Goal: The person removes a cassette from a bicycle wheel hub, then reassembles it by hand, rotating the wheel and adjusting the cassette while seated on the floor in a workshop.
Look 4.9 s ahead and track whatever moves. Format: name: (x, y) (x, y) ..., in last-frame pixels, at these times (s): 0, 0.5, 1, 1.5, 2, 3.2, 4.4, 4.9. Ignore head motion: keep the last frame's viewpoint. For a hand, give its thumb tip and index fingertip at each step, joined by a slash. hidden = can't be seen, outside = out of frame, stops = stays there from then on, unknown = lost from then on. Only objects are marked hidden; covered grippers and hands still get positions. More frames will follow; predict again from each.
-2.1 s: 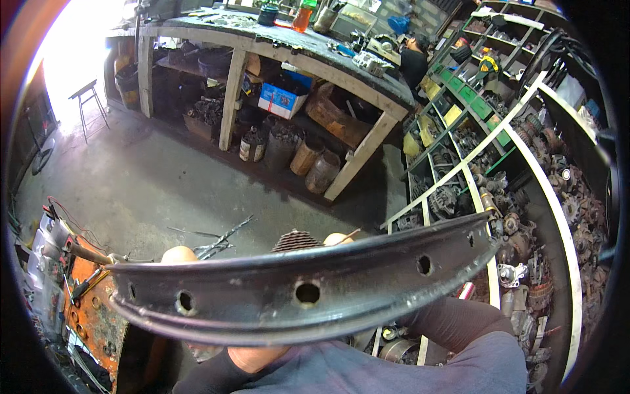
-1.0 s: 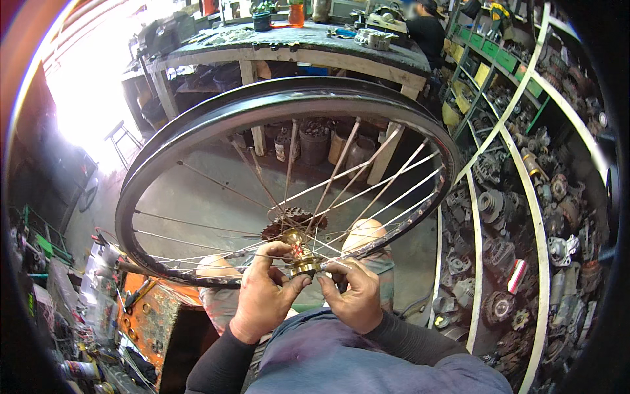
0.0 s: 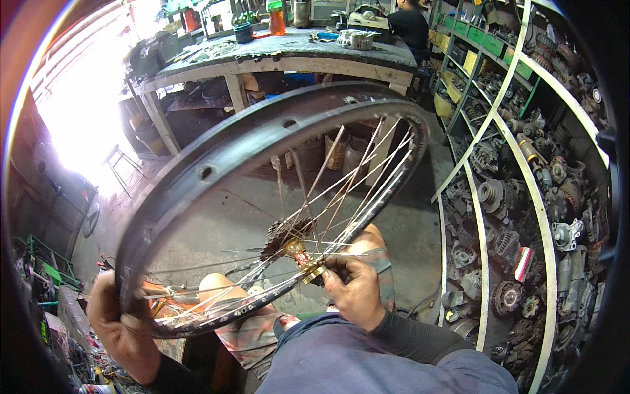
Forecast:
black-rimmed bicycle wheel with gold hub and cassette: (295, 246) (301, 257) (298, 258) (282, 233) (271, 214) (272, 213) (266, 239) (294, 277)
left hand: (123, 312)/(121, 273) (178, 372)/(152, 324) (173, 356)/(150, 313) (125, 234)/(116, 212) (137, 188)/(137, 178) (155, 191)/(153, 179) (160, 270)/(143, 244) (178, 319)/(154, 308)
right hand: (320, 274)/(322, 264) (333, 268)/(330, 269) (347, 263)/(340, 261) (314, 262)/(289, 239) (305, 229)/(298, 206) (301, 227)/(316, 186) (347, 257)/(348, 251) (357, 267)/(357, 254)

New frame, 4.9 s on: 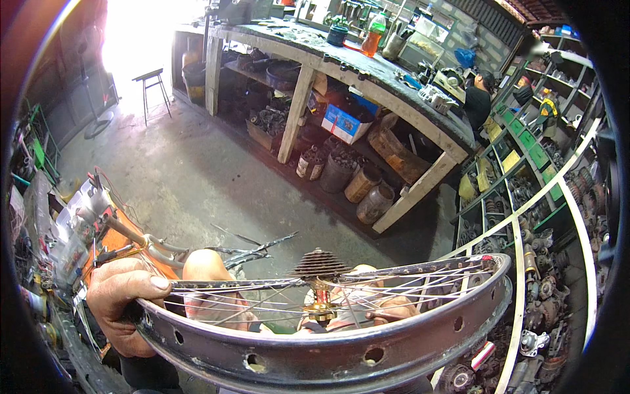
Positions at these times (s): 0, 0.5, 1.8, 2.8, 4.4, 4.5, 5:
black-rimmed bicycle wheel with gold hub and cassette: (320, 300) (321, 264) (315, 253) (326, 251) (334, 254) (334, 254) (323, 254)
left hand: (182, 305)/(154, 279) (178, 261)/(154, 216) (294, 326)/(289, 322) (327, 328)/(320, 320) (305, 341)/(301, 331) (305, 341)/(302, 330) (302, 248)/(296, 246)
right hand: (362, 307)/(367, 296) (362, 294)/(369, 270) (375, 198)/(345, 202) (364, 224)/(356, 221) (378, 220)/(371, 220) (378, 219)/(371, 219) (342, 218)/(335, 221)

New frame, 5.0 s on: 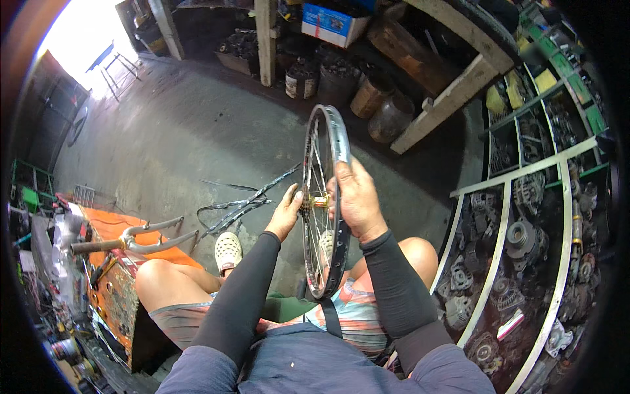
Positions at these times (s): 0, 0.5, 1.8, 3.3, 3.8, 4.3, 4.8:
black-rimmed bicycle wheel with gold hub and cassette: (323, 202) (318, 205) (317, 202) (307, 209) (296, 209) stops
left hand: (299, 193)/(294, 187) (288, 186)/(296, 207) (300, 192)/(300, 193) (288, 196)/(294, 195) (267, 206)/(276, 204) (266, 200)/(275, 198) (275, 198)/(282, 197)
right hand: (336, 159)/(328, 161) (316, 175)/(306, 167) (331, 171)/(323, 178) (321, 175)/(315, 170) (309, 176)/(304, 177) (309, 173)/(304, 174) (303, 179)/(299, 179)

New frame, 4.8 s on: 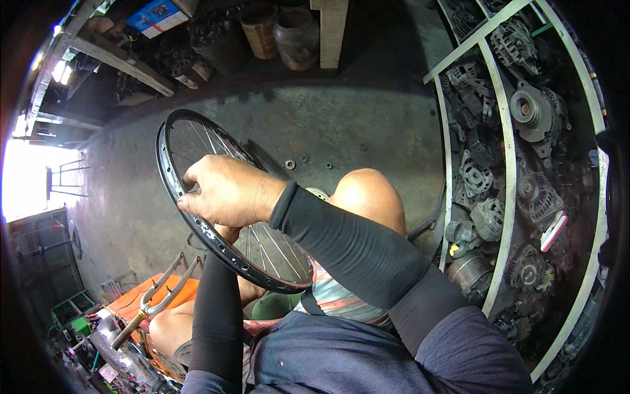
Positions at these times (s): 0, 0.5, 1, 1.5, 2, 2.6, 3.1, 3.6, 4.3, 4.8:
black-rimmed bicycle wheel with gold hub and cassette: (234, 205) (236, 203) (245, 197) (258, 186) (163, 205) (201, 265) (191, 283) (196, 277) (195, 274) (188, 260)
left hand: (228, 195)/(237, 187) (229, 193)/(238, 186) (233, 182)/(241, 177) (244, 186)/(254, 178) (176, 258)/(107, 219) (230, 302)/(162, 267) (221, 313)/(159, 286) (228, 308)/(163, 272) (218, 300)/(159, 265) (215, 288)/(162, 255)
right hand: (184, 203)/(194, 195) (186, 196)/(198, 192) (198, 178)/(210, 175) (203, 193)/(206, 151) (354, 221)/(361, 162) (249, 304)/(242, 274) (212, 306)/(173, 289) (216, 307)/(178, 285) (209, 305)/(179, 279) (199, 288)/(169, 265)

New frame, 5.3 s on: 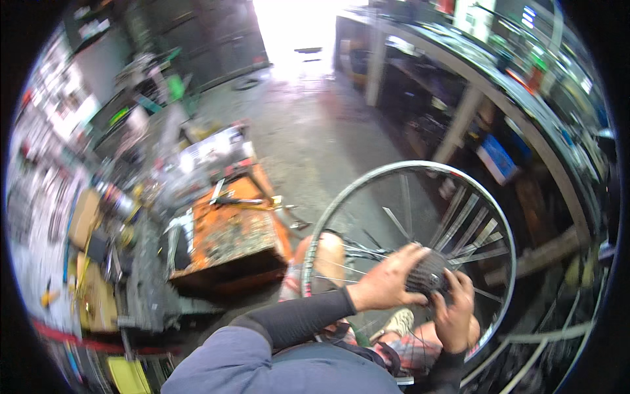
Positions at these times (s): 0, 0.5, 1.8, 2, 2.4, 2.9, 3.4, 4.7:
thin loose metal spoke: hidden hidden (437, 333) (464, 305) (461, 294) (467, 271) (464, 285) (479, 273)
left hand: (418, 298)/(423, 247) (253, 238)/(242, 225) (387, 306)/(402, 287) (406, 300)/(420, 245) (414, 298)/(427, 248) stops
right hand: (432, 297)/(444, 272) (447, 294)/(454, 272) (408, 319)/(409, 304) (444, 298)/(443, 292) (439, 286)/(441, 278) (436, 280)/(440, 277) (444, 282)/(444, 283) (446, 272)/(448, 267)

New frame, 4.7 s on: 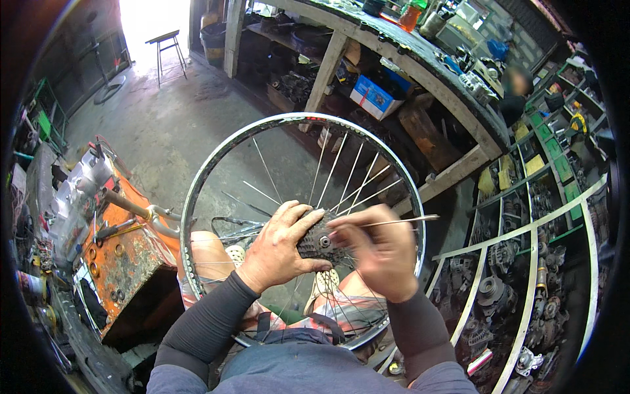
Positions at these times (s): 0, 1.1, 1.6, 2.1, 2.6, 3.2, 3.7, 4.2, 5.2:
thin loose metal spoke: (384, 223) (365, 261) (366, 263) (366, 257) (371, 279) (363, 264) (345, 267) (377, 219) (347, 200)
right hand: (345, 231)/(345, 226) (339, 259)/(346, 256) (334, 260)/(343, 258) (329, 257)/(332, 252) (343, 267)/(351, 266) (348, 261)/(341, 254) (342, 273)/(337, 261) (348, 224)/(346, 227) (334, 208)/(332, 219)

